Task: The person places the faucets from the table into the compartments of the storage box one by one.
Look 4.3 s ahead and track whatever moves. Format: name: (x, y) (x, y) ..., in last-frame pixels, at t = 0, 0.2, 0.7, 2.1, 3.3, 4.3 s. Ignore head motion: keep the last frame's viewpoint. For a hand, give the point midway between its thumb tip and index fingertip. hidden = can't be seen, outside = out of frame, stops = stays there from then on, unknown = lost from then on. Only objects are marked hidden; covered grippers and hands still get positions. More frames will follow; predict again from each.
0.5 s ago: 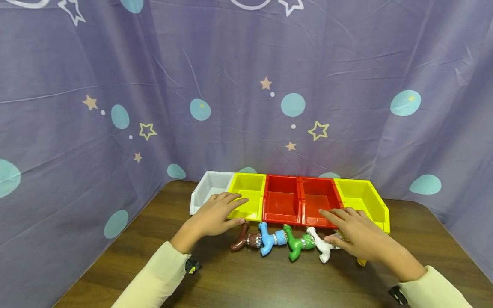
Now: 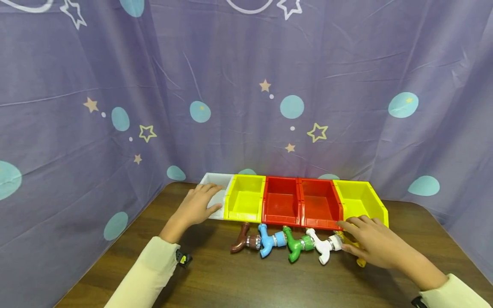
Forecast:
yellow faucet: (354, 248) (354, 248) (354, 248) (354, 247) (366, 226) (355, 203)
left hand: (217, 196) (209, 191) (196, 186) (190, 192) stops
right hand: (334, 236) (339, 241) (345, 250) (347, 262) (361, 241) (348, 216)

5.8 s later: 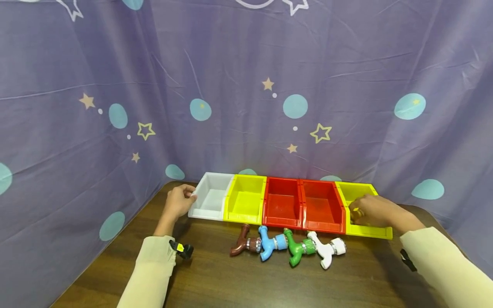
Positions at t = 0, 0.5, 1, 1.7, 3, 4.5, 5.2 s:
white faucet: (327, 250) (327, 250) (327, 250) (327, 250) (326, 250) (314, 202) (313, 201)
right hand: (349, 220) (350, 219) (334, 237) (320, 263) (322, 268) (307, 216) (305, 212)

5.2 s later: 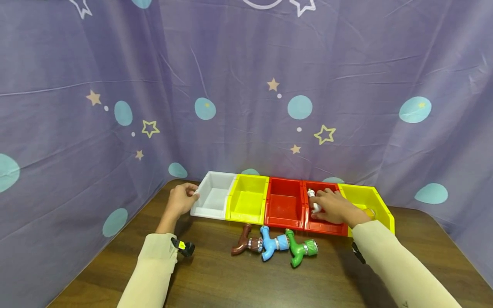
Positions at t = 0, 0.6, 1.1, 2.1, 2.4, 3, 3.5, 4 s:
right hand: (307, 213) (306, 215) (307, 217) (310, 217) (308, 227) (296, 250) (286, 266) (285, 265)

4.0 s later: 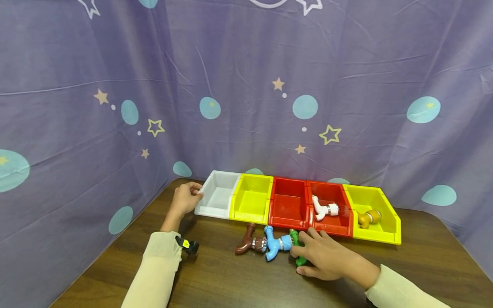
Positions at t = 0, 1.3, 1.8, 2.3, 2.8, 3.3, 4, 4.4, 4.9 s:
green faucet: (298, 246) (299, 241) (292, 226) (284, 208) (282, 198) (282, 195) (282, 199) stops
right hand: (289, 266) (294, 258) (287, 243) (276, 223) (274, 213) (273, 207) (274, 211) stops

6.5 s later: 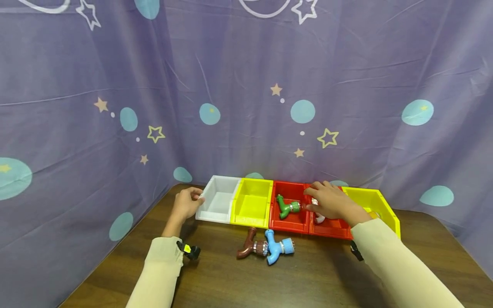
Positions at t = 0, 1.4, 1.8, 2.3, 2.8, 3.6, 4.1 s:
left hand: (197, 195) (197, 196) (197, 195) (197, 196) (197, 192) (238, 219) (249, 251)
right hand: (299, 202) (372, 195) (388, 201) (390, 211) stops

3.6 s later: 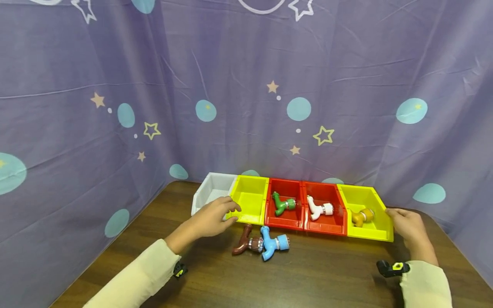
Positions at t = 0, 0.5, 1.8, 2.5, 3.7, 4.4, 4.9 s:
brown faucet: (247, 242) (247, 242) (248, 246) (247, 240) (246, 198) (249, 200) (250, 202)
left hand: (233, 216) (244, 247) (245, 252) (245, 251) (245, 205) (248, 208) (244, 207)

